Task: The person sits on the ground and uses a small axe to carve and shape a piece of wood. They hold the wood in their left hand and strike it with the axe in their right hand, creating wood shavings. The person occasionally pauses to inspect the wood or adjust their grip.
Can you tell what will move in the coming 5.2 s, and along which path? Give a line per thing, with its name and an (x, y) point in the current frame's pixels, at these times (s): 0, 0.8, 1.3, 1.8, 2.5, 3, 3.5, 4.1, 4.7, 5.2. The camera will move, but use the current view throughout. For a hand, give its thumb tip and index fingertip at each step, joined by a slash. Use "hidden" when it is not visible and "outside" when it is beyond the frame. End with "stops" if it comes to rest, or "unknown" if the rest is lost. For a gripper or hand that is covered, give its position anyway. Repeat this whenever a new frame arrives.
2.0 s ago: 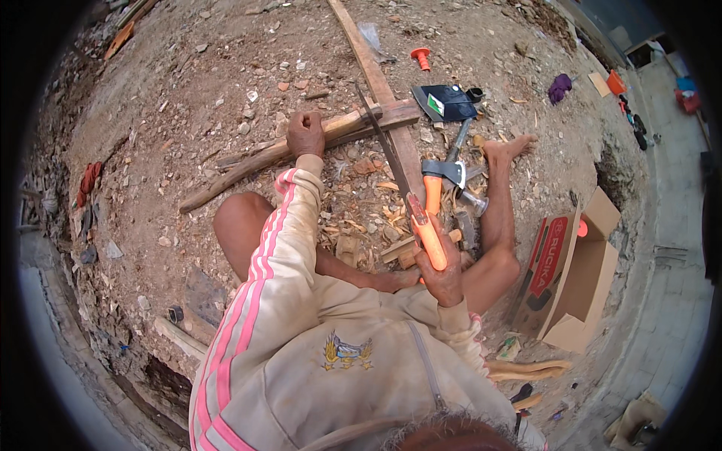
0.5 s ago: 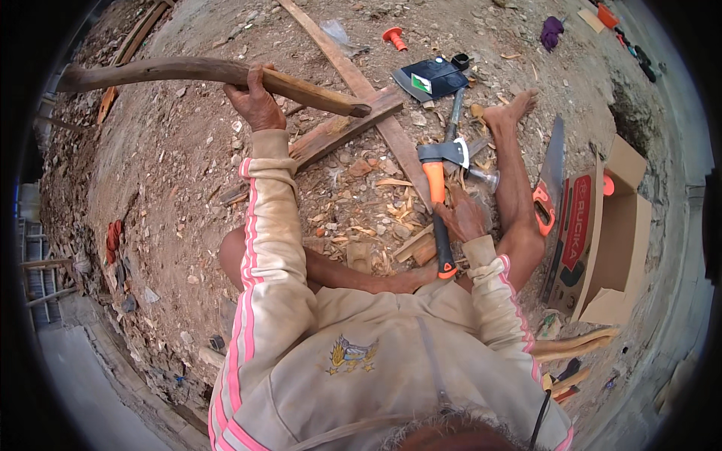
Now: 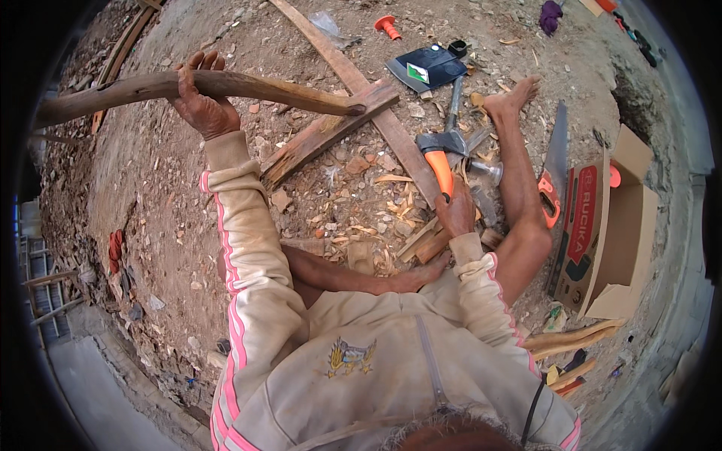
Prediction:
curved wooden branch: (214, 83) (257, 52) (279, 52) (282, 45) (292, 51) (286, 52) (284, 51) (282, 58) (286, 48) (277, 57)
small axe with orange and black handle: (443, 175) (397, 115) (388, 119) (384, 122) (421, 118) (391, 117) (388, 121) (413, 115) (382, 121) (383, 115)
left hand: (192, 68)/(185, 65) (240, 22)/(209, 26) (247, 19)/(218, 20) (257, 16)/(234, 18) (264, 17)/(236, 15) (258, 19)/(230, 22) (257, 18)/(227, 20) (250, 23)/(221, 26) (263, 16)/(230, 18) (247, 28)/(207, 29)
right hand: (441, 196)/(457, 173) (380, 128)/(391, 117) (378, 129)/(389, 123) (384, 142)/(390, 132) (388, 113)/(397, 104) (381, 125)/(388, 119) (380, 134)/(386, 129) (384, 121)/(390, 111) (379, 137)/(386, 127) (376, 132)/(381, 123)

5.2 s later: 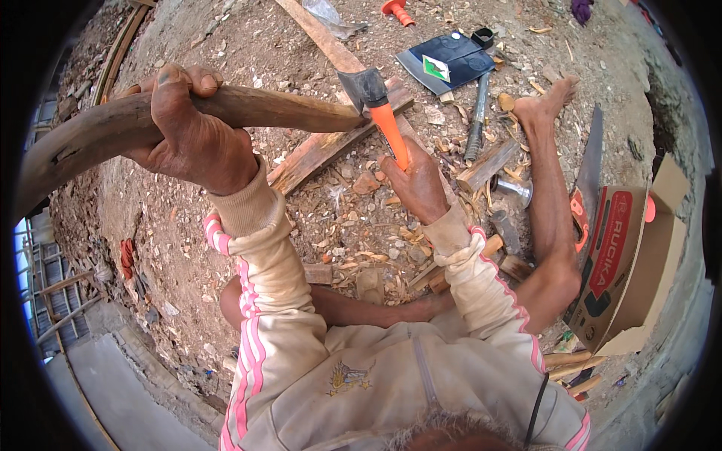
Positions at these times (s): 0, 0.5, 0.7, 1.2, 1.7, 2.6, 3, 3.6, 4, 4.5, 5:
curved wooden branch: (226, 105) (230, 126) (230, 130) (234, 97) (243, 68) (237, 64) (245, 63) (253, 66) (252, 65) (241, 72) (237, 75)
small axe with orange and black handle: (391, 133) (397, 131) (426, 137) (395, 137) (391, 131) (421, 128) (415, 140) (400, 137) (403, 134) (404, 128) (407, 122)
left hand: (169, 82)/(125, 95) (169, 113)/(158, 122) (166, 123)/(152, 127) (190, 61)/(143, 70) (203, 22)/(157, 32) (197, 19)/(161, 27) (200, 15)/(158, 23) (199, 20)/(160, 28) (207, 20)/(164, 26) (200, 26)/(161, 30) (194, 32)/(162, 38)
right hand: (383, 157)/(390, 144) (383, 156)/(392, 143) (386, 146)/(394, 130) (387, 156)/(394, 143) (388, 146)/(394, 136) (392, 140)/(399, 131) (387, 149)/(396, 142) (390, 160)/(398, 156) (394, 159)/(400, 154) (390, 148)/(400, 144) (384, 140)/(392, 126)

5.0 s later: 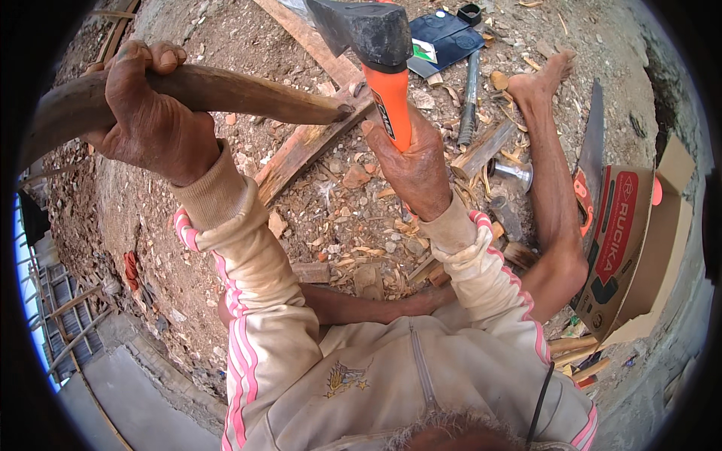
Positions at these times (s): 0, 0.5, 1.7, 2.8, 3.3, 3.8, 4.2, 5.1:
curved wooden branch: (192, 87) (199, 73) (203, 84) (177, 203) (130, 223) (135, 214) (134, 209) (152, 239)
small axe with orange and black handle: (393, 110) (384, 122) (380, 125) (401, 125) (385, 131) (389, 135) (387, 135) (378, 136)
left hand: (138, 53)/(110, 66) (145, 33)/(110, 50) (142, 31)/(109, 42) (176, 208)/(169, 186) (176, 186)/(158, 175) (202, 169)/(175, 166) (206, 168)/(177, 162) (206, 189)/(168, 175)
right hand: (369, 132)/(377, 116) (366, 138)/(377, 129) (376, 147)/(383, 140) (395, 158)/(403, 152) (364, 158)/(375, 149) (366, 154)/(374, 142) (367, 155)/(375, 144) (373, 156)/(381, 149)

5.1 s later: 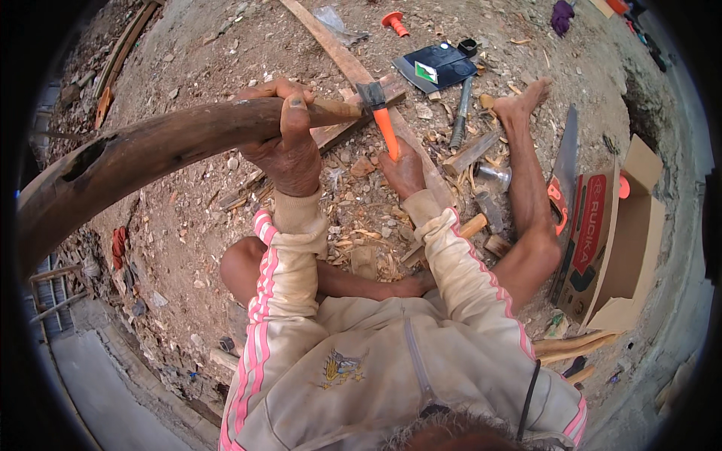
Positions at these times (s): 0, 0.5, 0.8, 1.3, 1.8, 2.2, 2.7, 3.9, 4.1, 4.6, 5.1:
curved wooden branch: (231, 125) (236, 135) (236, 137) (243, 143) (248, 139) (246, 144) (245, 153) (239, 63) (274, 33) (316, 60) (290, 46)
small axe with orange and black handle: (387, 131) (393, 131) (404, 136) (403, 140) (387, 138) (388, 138) (400, 130) (403, 137) (403, 119) (405, 121) (389, 127)
left hand: (296, 97)/(266, 84) (292, 108)/(269, 99) (289, 111)/(268, 102) (288, 117)/(267, 104) (288, 118)/(260, 104) (288, 120)/(258, 105) (285, 129)/(266, 114) (289, 53)/(270, 44) (290, 13)/(263, 7) outside outside
right hand: (381, 146)/(388, 142) (378, 147)/(386, 140) (390, 156)/(396, 150) (384, 148)/(390, 145) (381, 150)/(386, 146) (380, 150)/(386, 146) (386, 147)/(393, 146) (394, 155)/(400, 154) (388, 137)/(395, 140) (385, 136)/(390, 138) (386, 143)/(391, 141)

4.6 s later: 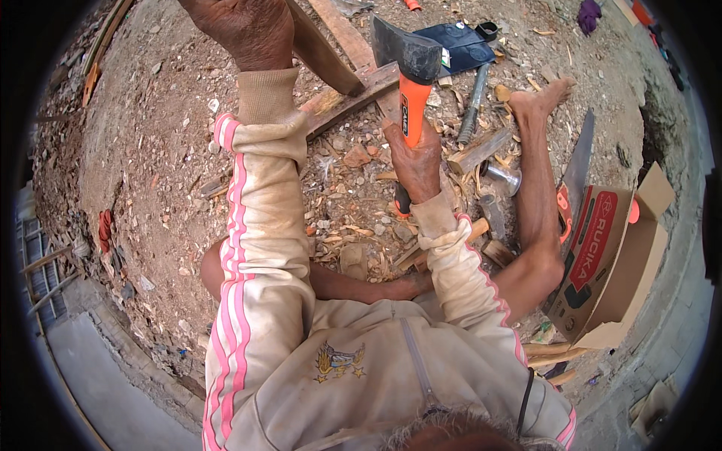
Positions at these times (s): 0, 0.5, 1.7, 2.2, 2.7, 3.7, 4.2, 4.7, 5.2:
curved wooden branch: (305, 36) (276, 16) (256, 165) (262, 172) (261, 180) stops
small axe with orange and black handle: (413, 110) (392, 114) (407, 117) (411, 107) (375, 98) (421, 70) (418, 80) (375, 120) (428, 78)
left hand: outside outside (236, 188)/(243, 206) (245, 204)/(233, 193) (249, 208)/(231, 208) (244, 209)/(229, 206) stops
right hand: (387, 127)/(393, 129) (387, 132)/(393, 130) (393, 137)/(398, 138) (396, 128)/(404, 131) (361, 115)/(374, 120) (391, 81)/(402, 91) (382, 99)/(394, 105) (358, 145)/(368, 144) (395, 97)/(405, 108)

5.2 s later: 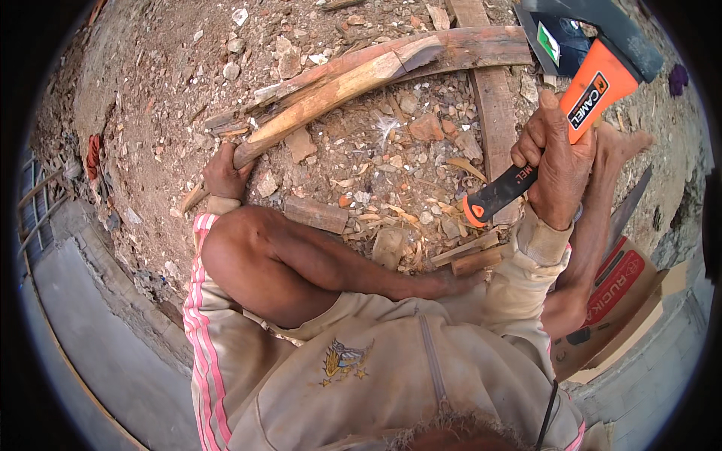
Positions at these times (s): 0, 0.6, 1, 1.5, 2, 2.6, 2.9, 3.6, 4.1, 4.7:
curved wooden branch: (289, 120) (283, 124) (281, 125) (282, 123) (282, 124) (276, 120) (279, 129) (278, 126) (273, 124) (267, 118)
small axe with orange and black handle: (584, 104) (472, 114) (469, 114) (503, 95) (532, 90) (458, 94) (525, 77) (472, 111) (460, 108) (502, 223)
left hand: (253, 157)/(236, 149) (252, 157)/(236, 150) (248, 158)/(233, 148) (248, 159)/(233, 151) (251, 159)/(234, 147) (249, 153)/(231, 140) (251, 157)/(233, 147) (248, 158)/(231, 147) (246, 153)/(231, 143) (235, 156)/(207, 143)
right hand: (535, 99)/(536, 116) (435, 134)/(449, 137) (440, 133)/(452, 136) (466, 117)/(476, 124) (483, 100)/(496, 113) (432, 127)/(440, 127) (483, 98)/(492, 110) (447, 130)/(459, 135) (435, 132)/(437, 129) (481, 242)/(489, 245)

